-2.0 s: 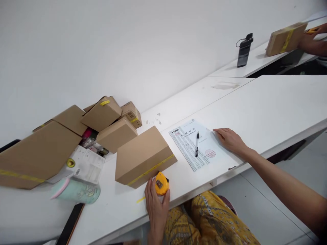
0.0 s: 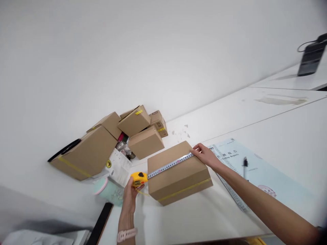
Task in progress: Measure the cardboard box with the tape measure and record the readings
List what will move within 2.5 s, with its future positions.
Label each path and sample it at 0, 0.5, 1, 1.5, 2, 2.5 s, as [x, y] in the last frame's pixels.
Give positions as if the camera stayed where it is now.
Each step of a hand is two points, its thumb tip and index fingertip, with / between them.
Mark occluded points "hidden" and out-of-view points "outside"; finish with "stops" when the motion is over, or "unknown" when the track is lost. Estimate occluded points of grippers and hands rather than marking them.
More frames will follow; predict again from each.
cardboard box with yellow tape stripe: [178, 174] [179, 171] [187, 181] [192, 183] [194, 183] hidden
yellow tape measure: [139, 179] [140, 175] [142, 189] [145, 189] [145, 190] [143, 191]
left hand: [133, 175]/[138, 175] [136, 171]/[138, 168] [140, 186]/[145, 182] [143, 187]/[145, 183] stops
right hand: [190, 149]/[193, 151] [191, 149]/[192, 152] [198, 157]/[199, 158] [205, 160]/[205, 159] [205, 161]/[205, 159] unknown

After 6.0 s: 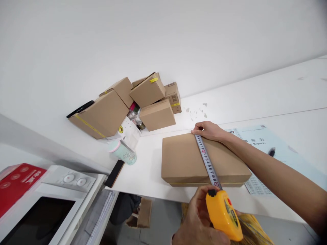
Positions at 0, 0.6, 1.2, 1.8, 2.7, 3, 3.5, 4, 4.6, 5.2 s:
cardboard box with yellow tape stripe: [202, 160] [202, 160] [206, 161] [193, 148] [193, 144] [193, 145] [184, 147] stops
yellow tape measure: [224, 214] [164, 203] [154, 175] [201, 199] [208, 201] [208, 203] hidden hidden [217, 203] [173, 140]
black and clear pen: [271, 152] [271, 152] [271, 152] [271, 152] [271, 152] [271, 152] [271, 152] [271, 152] [271, 152] [279, 159]
left hand: outside/[218, 192] [161, 197]/[156, 186] [150, 188]/[148, 163] [200, 197]/[201, 183] [222, 234]/[203, 185] [212, 221]/[203, 189] unknown
right hand: [192, 131]/[199, 134] [240, 126]/[235, 130] [231, 144]/[228, 139] [206, 124]/[200, 124] [207, 123]/[189, 122] [203, 124]/[193, 119] [216, 161]/[206, 153] [297, 166]/[278, 159] [291, 189]/[275, 182] [273, 146]/[264, 148]

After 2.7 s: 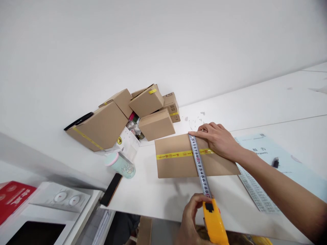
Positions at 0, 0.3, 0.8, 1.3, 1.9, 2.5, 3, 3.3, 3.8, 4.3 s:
cardboard box with yellow tape stripe: [194, 156] [194, 157] [185, 159] stops
yellow tape measure: [215, 223] [215, 226] hidden hidden [225, 226] [173, 152] stops
black and clear pen: [275, 163] [275, 163] [275, 163] [275, 163] [275, 163] [281, 170] outside [279, 151] [282, 151] [282, 146]
light blue testing report paper: [273, 171] [273, 171] [273, 171] [273, 171] [273, 171] [273, 171] [295, 190] [326, 231] [314, 222] [306, 212]
right hand: [207, 134]/[189, 133] [203, 135]/[193, 130] [219, 175]/[209, 166] [305, 181]/[284, 173] [304, 208]/[284, 199] [276, 157]/[267, 159] [300, 128]/[292, 138] [255, 141]/[253, 145] [253, 145]/[253, 148] [254, 146]/[257, 150]

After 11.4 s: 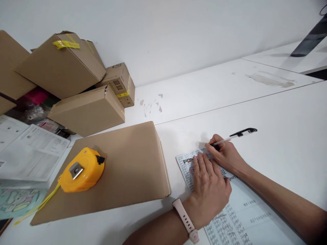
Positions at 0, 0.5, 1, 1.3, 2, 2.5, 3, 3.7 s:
yellow tape measure: [82, 170] [82, 170] [82, 170] [82, 170] [82, 170] [82, 170] [84, 170] [66, 222]
black and clear pen: [230, 138] [232, 137] [231, 137] [231, 137] [240, 150] [214, 152] stops
left hand: [229, 176]/[212, 158] [229, 176]/[212, 158] [230, 177]/[212, 158] [230, 177]/[212, 158] [229, 178]/[212, 159] [272, 225]/[262, 194] [92, 179]/[60, 159] unknown
right hand: [205, 144]/[212, 149] [206, 144]/[213, 148] [207, 144]/[212, 148] [207, 143]/[213, 148] [216, 137]/[212, 137] [218, 140]/[208, 130] [226, 132]/[221, 126] unknown

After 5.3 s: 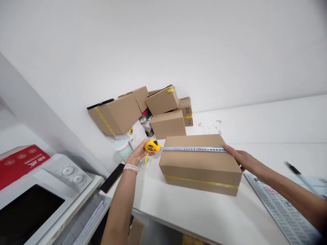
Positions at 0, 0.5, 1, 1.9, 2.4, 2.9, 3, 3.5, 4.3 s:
cardboard box with yellow tape stripe: [201, 164] [201, 164] [201, 164] [201, 164] [201, 164] [201, 164] [201, 164] [201, 164] [198, 154]
yellow tape measure: [152, 146] [153, 146] [153, 146] [224, 207] [235, 219] [234, 221] [235, 223] [155, 198] [158, 168]

